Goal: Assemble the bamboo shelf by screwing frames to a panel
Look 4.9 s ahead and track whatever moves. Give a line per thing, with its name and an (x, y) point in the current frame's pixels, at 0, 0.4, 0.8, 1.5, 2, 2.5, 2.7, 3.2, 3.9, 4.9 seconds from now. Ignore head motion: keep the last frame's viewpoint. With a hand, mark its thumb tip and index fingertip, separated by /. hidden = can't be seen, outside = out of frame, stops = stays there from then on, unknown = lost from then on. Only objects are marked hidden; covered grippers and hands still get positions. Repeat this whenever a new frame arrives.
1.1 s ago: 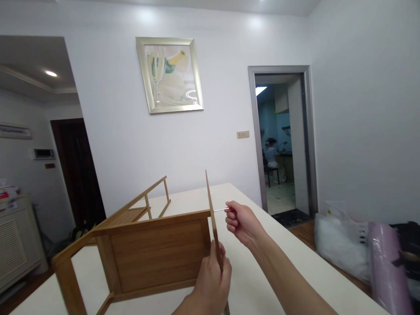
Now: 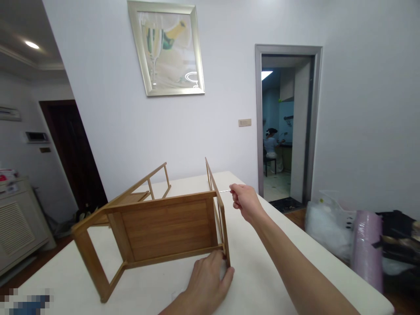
bamboo shelf assembly: (169, 227) (168, 228) (164, 222) (162, 224) (162, 221) (159, 218) (157, 217) stops
small metal hex key: (227, 191) (231, 204) (221, 225) (219, 228) (219, 225) (217, 221) (215, 220) (221, 219) (221, 225) (220, 227)
left hand: (229, 267)/(227, 263) (227, 264)/(224, 269) (219, 257)/(218, 261) (209, 245)/(208, 247) (206, 246)/(207, 245) (199, 228)/(207, 235) (197, 228)/(205, 233) stops
right hand: (229, 187)/(234, 191) (233, 193)/(236, 200) (218, 215)/(222, 221) (214, 233)/(213, 232) (213, 230)/(212, 230) (212, 223)/(208, 220) (211, 223)/(208, 220) (221, 213)/(219, 215) (222, 219)/(224, 221) (222, 225)/(223, 226)

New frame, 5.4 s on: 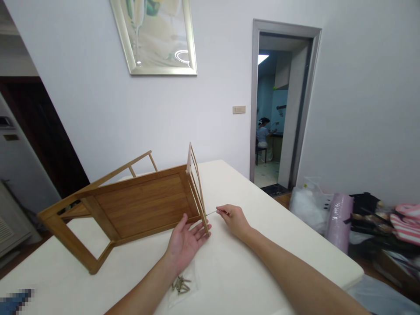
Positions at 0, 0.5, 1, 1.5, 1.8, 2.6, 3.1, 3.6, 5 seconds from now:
small metal hex key: (213, 212) (213, 213) (212, 214) (213, 211) (214, 212) (212, 213) (212, 215) (216, 222) (216, 215)

